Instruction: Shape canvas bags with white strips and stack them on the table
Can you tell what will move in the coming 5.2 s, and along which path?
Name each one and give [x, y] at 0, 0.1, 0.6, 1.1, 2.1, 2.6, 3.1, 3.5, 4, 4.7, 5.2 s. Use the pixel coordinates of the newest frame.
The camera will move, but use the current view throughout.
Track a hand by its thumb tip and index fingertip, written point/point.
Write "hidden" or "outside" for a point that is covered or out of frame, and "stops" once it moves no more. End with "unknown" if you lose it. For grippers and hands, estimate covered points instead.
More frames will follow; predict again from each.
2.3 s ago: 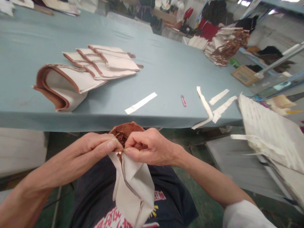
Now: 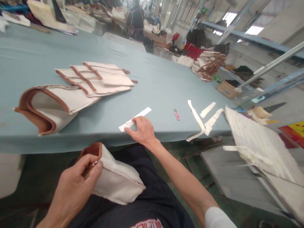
cream canvas bag with brown trim: [114, 176] [114, 178] [116, 177] [111, 180] [121, 192] [122, 199] [112, 193] [91, 200] [82, 202] [109, 191] [107, 192]
short white fabric strip: [135, 119] [135, 119] [136, 118] [137, 117] [121, 156] [117, 164] [126, 159] [100, 184] [93, 201] [111, 177] [112, 182]
left hand: [102, 162]/[101, 167] [101, 163]/[101, 165] [104, 165]/[105, 167] [98, 163]/[94, 155] [115, 153]/[119, 152] [120, 167]/[120, 180] [81, 166]/[92, 188] [93, 207]/[89, 215] [84, 227]/outside [95, 167]/[98, 176] [107, 170]/[104, 182]
right hand: [126, 129]/[131, 122] [124, 135]/[128, 123] [126, 131]/[125, 130] [128, 124]/[130, 128] [150, 148]/[146, 152] [125, 169]/[129, 158] [126, 146]/[127, 151] [99, 183]/[104, 187] [87, 204]/[99, 203] [112, 168]/[120, 174] [111, 177]/[110, 182]

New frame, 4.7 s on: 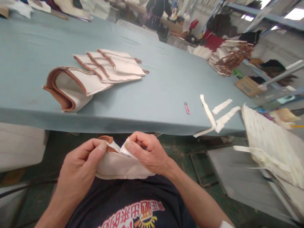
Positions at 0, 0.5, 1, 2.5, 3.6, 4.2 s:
cream canvas bag with brown trim: [119, 165] [118, 165] [119, 165] [119, 160] [105, 170] [121, 184]
short white fabric strip: [123, 149] [126, 152] [126, 152] [128, 150] [122, 181] [115, 203]
left hand: [107, 144]/[109, 153] [119, 147]/[115, 158] [123, 149]/[118, 160] [118, 153]/[118, 152] unknown
right hand: [123, 145]/[129, 152] [122, 152]/[120, 157] [120, 148]/[121, 152] [118, 149]/[117, 150] [102, 168]/[115, 158] [110, 164]/[105, 162]

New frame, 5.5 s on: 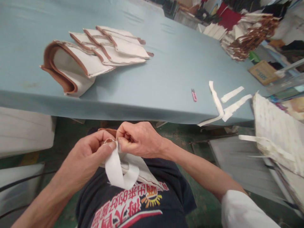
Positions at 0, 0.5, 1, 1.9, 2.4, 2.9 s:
cream canvas bag with brown trim: [133, 165] [134, 161] [134, 167] [125, 163] [119, 166] [127, 162]
short white fabric strip: [119, 174] [124, 170] [131, 182] [138, 187] [134, 192] [133, 188]
left hand: [119, 145]/[109, 152] [126, 141]/[116, 146] [113, 140]/[115, 160] [118, 159]/[113, 175] [119, 160]/[113, 176] unknown
right hand: [122, 140]/[120, 142] [124, 138]/[126, 139] [122, 158]/[132, 152] [114, 155]/[134, 159] [126, 163]/[131, 166] [130, 155]/[133, 162]

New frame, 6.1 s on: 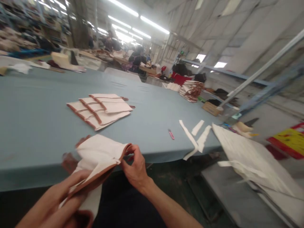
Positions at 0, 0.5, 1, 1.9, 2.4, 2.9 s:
cream canvas bag with brown trim: [97, 161] [117, 161] [133, 187] [125, 193] [114, 205] [118, 208]
right hand: [118, 158]/[126, 152] [128, 151]/[133, 147] [145, 160]/[146, 163] [129, 197]/[132, 199] [107, 221]/[123, 206] [111, 212]/[125, 210]

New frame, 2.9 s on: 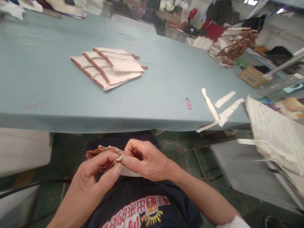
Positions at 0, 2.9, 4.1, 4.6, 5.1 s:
cream canvas bag with brown trim: [119, 161] hidden hidden hidden [133, 154]
long white fabric strip: hidden [211, 109] [163, 99] [154, 97] [148, 99]
right hand: [116, 162]/[130, 162] [207, 119]/[206, 120] [151, 98]/[149, 101] [140, 101]/[137, 102] [167, 108]/[165, 109]

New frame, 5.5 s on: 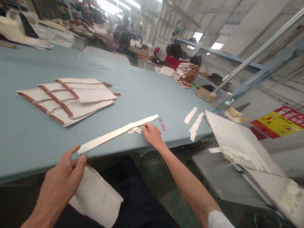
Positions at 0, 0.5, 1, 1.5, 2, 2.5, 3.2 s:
cream canvas bag with brown trim: [95, 196] [92, 199] [85, 204] [84, 205] [94, 196] [98, 192] [98, 190]
left hand: [84, 155]/[79, 149] [84, 163]/[85, 157] [72, 175]/[75, 174] [72, 167]/[79, 164] [95, 155]/[96, 144] [99, 157]/[99, 146] [99, 157]/[97, 146]
right hand: [139, 128]/[141, 129] [117, 141]/[115, 140] [83, 154]/[87, 152] [94, 147]/[93, 150] [98, 145]/[98, 149] [101, 146]/[104, 152] [98, 144]/[104, 151]

